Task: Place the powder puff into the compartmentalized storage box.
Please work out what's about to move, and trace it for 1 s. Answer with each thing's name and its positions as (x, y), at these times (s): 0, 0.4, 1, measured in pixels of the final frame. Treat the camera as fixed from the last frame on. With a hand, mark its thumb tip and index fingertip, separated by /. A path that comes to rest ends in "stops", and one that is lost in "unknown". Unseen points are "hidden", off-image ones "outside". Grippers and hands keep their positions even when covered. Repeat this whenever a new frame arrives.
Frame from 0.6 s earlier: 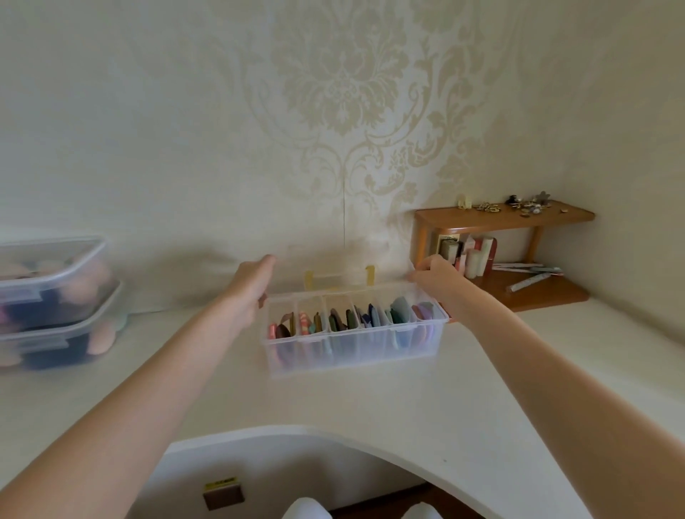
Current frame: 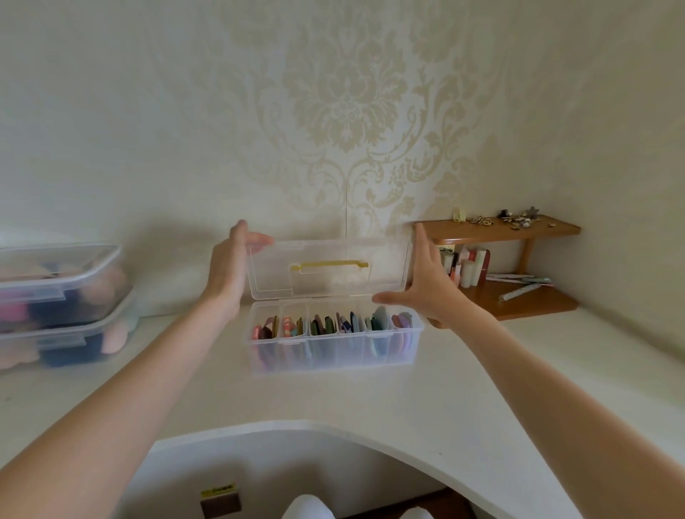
clear compartment storage box with yellow handle: (333, 334) (335, 342) (240, 329)
left hand: (242, 223)/(273, 241) (315, 344)/(308, 322) (196, 329)/(199, 307)
right hand: (371, 297)/(416, 221) (364, 331)/(358, 315) (281, 318)/(270, 302)

